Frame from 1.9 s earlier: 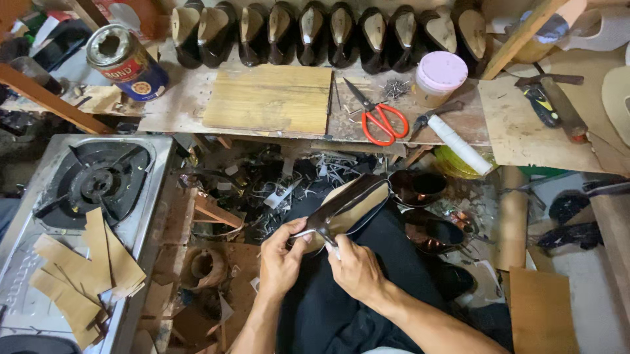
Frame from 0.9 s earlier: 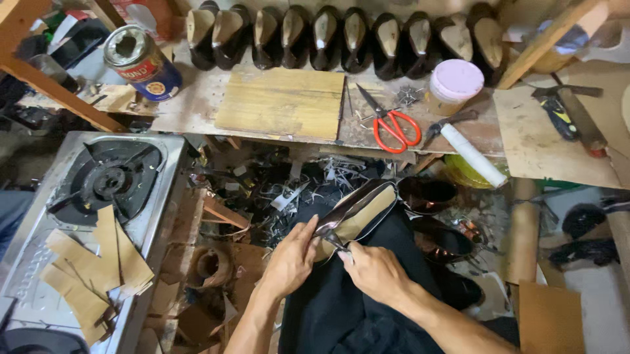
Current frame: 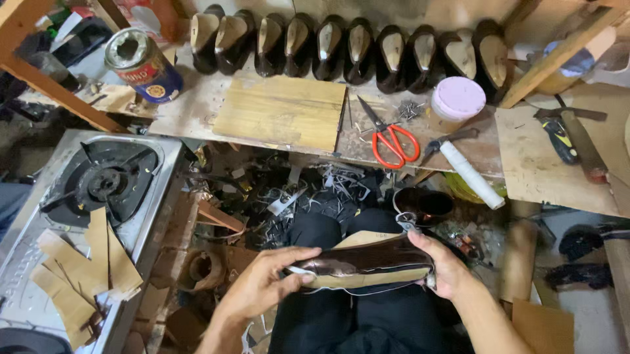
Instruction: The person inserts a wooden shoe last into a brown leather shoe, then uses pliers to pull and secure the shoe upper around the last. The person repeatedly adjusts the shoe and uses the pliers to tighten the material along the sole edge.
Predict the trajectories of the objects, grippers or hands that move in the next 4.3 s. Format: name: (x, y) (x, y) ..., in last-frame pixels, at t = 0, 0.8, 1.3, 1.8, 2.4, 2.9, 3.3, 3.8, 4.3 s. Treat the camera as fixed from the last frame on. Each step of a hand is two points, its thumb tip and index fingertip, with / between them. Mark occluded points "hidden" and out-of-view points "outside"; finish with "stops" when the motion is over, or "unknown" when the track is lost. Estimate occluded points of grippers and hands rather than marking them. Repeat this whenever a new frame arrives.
brown leather shoe on a wooden last: (364, 264) (346, 220) (212, 240) outside (236, 238) (347, 229) (362, 243) (365, 241) (366, 262)
lasting pliers with white-wrapped handles: (429, 275) (417, 223) (290, 222) (31, 342) (311, 198) (417, 245) (389, 232) (381, 231) (386, 248)
left hand: (305, 277)/(315, 250) (295, 208)/(279, 185) (341, 214)/(335, 188) (211, 292)/(232, 244) (211, 212)/(240, 179) (350, 223)/(337, 196) (372, 242)/(359, 204) (374, 247)/(360, 208) (365, 238)/(363, 209)
right hand: (411, 233)/(401, 241) (388, 239)/(396, 218) (268, 238)/(267, 211) outside/(1, 334) (293, 225)/(291, 203) (411, 265)/(401, 249) (399, 245)/(379, 221) (409, 245)/(379, 215) (398, 263)/(386, 232)

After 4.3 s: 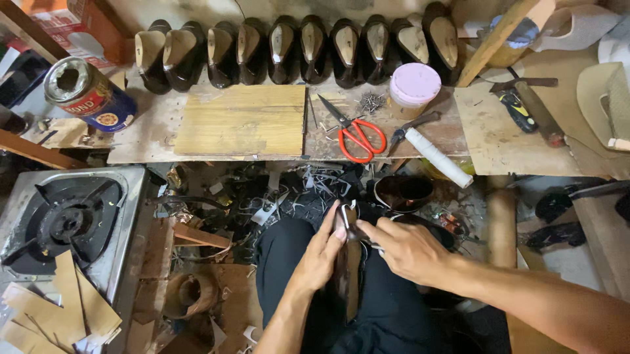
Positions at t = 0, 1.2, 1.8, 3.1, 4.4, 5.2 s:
brown leather shoe on a wooden last: (346, 256) (354, 256) (355, 256) (341, 221) (339, 233) (345, 236)
lasting pliers with white-wrapped handles: (364, 238) (374, 232) (373, 238) (349, 206) (358, 233) (366, 242)
left hand: (342, 232)/(337, 203) (357, 237)/(344, 206) (350, 232)/(342, 207) (320, 205)/(322, 176) (327, 230)/(322, 192) (340, 239)/(337, 199)
right hand: (378, 251)/(361, 222) (392, 247)/(372, 223) (383, 254)/(365, 227) (371, 226)/(358, 189) (366, 245)/(355, 206) (373, 255)/(371, 227)

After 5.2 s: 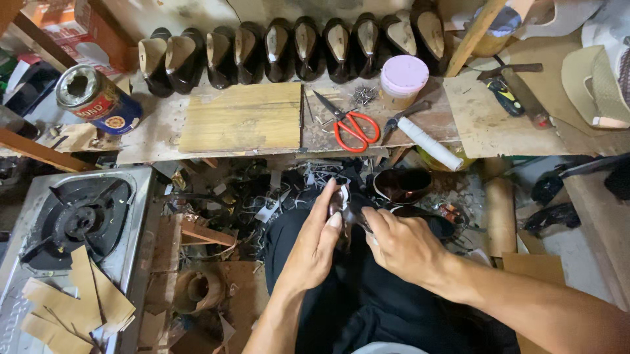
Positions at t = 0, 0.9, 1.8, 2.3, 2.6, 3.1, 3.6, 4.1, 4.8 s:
brown leather shoe on a wooden last: (341, 214) (339, 221) (342, 218) (333, 221) (334, 224) (315, 242) (337, 268) (352, 276) (367, 275)
lasting pliers with white-wrapped handles: (362, 222) (361, 233) (363, 234) (351, 232) (360, 230) (350, 215) (371, 100) (381, 263) (386, 266)
left hand: (336, 217)/(331, 182) (334, 229)/(331, 193) (345, 231)/(337, 193) (324, 210)/(327, 189) (324, 216)/(322, 193) (279, 209)/(288, 194) (310, 227)/(320, 210) (338, 255)/(331, 227) (368, 265)/(360, 226)
right hand: (369, 235)/(366, 208) (366, 244)/(367, 222) (372, 247)/(377, 236) (358, 245)/(356, 221) (360, 243)/(362, 234) (348, 229)/(353, 228) (371, 108)/(383, 116) (382, 277)/(383, 274) (395, 283)/(396, 276)

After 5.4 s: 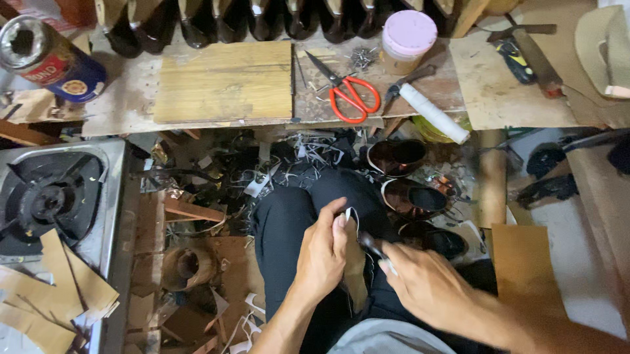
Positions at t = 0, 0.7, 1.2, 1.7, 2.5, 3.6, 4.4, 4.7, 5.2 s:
brown leather shoe on a wooden last: (353, 261) (338, 251) (342, 248) (340, 249) (340, 248) (338, 248) (335, 249) (331, 245) (321, 221)
lasting pliers with white-wrapped handles: (379, 254) (382, 297) (382, 297) (382, 297) (382, 297) (382, 297) (382, 297) (382, 297) (380, 304)
hammer with white-wrapped handle: (427, 109) (412, 105) (417, 222) (365, 216) (396, 241) (356, 209) (441, 91) (456, 96) (456, 96)
left hand: (343, 219)/(343, 201) (322, 209)/(323, 203) (332, 207)/(334, 200) (335, 210)/(334, 192) (295, 185)/(336, 187) (289, 181)/(334, 179) (310, 195)/(330, 189) (330, 216)/(329, 204) (325, 198)/(321, 182)
right hand: (385, 269)/(383, 255) (404, 107)/(407, 83) (374, 227)/(374, 217) (356, 226)/(357, 209) (365, 242)/(369, 215) (355, 227)/(350, 208) (442, 104)/(447, 80) (414, 150)/(415, 138) (389, 309)/(384, 296)

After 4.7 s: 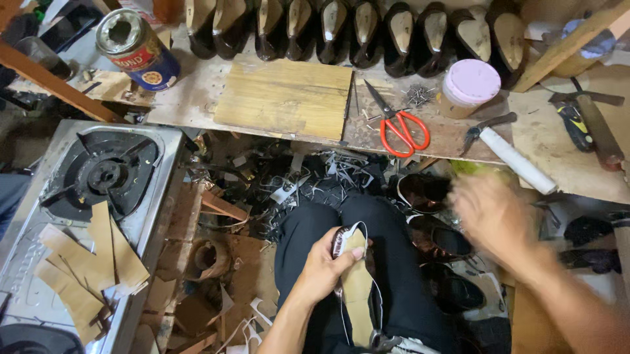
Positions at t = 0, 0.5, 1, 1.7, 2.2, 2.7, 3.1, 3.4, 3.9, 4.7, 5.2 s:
brown leather shoe on a wooden last: (356, 280) (356, 257) (362, 265) (367, 244) (381, 233) (379, 227) (354, 226) (342, 231) (364, 238) (361, 247) (369, 254)
lasting pliers with white-wrapped handles: (402, 345) (395, 351) (394, 346) (434, 305) (438, 250) (421, 237) (387, 221) (357, 220) (390, 240) (385, 253) (409, 276)
left hand: (361, 251)/(361, 238) (364, 236)/(362, 218) (370, 249)/(364, 228) (379, 246)/(372, 218) (391, 237)/(384, 209) (390, 229)/(383, 200) (360, 223)/(348, 188) (318, 216)/(324, 190) (353, 219)/(359, 205) (348, 243)/(354, 216) (365, 253)/(360, 230)
right hand: (457, 202)/(460, 190) outside/(396, 342) outside/(397, 336) (430, 327)/(423, 304) (437, 263)/(426, 254) (421, 251)/(406, 212) (401, 229)/(388, 207) (384, 227)/(374, 207) (395, 252)/(388, 218) (394, 264)/(379, 223) (413, 284)/(388, 255)

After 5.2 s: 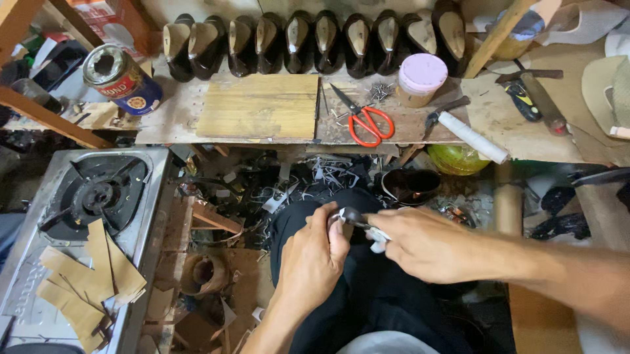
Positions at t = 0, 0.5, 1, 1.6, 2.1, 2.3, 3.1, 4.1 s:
brown leather shoe on a wooden last: (342, 226) (335, 228) (338, 233) (334, 239) (330, 243) (330, 241) (318, 240) (322, 234)
lasting pliers with white-wrapped handles: (367, 228) (353, 226) (366, 243) (351, 249) (347, 250) (347, 254) (329, 223) (329, 219)
left hand: (338, 224)/(333, 207) (323, 214)/(328, 202) (335, 230)/(328, 211) (325, 229)/(324, 211) (321, 232)/(320, 216) (323, 233)/(320, 216) (314, 237)/(312, 219) (319, 227)/(316, 216)
right hand: (384, 247)/(360, 226) (363, 243)/(350, 208) (377, 261)/(359, 239) (358, 261)/(346, 224) (353, 261)/(347, 228) (353, 267)/(347, 238) (326, 235)/(321, 203) (332, 228)/(334, 190)

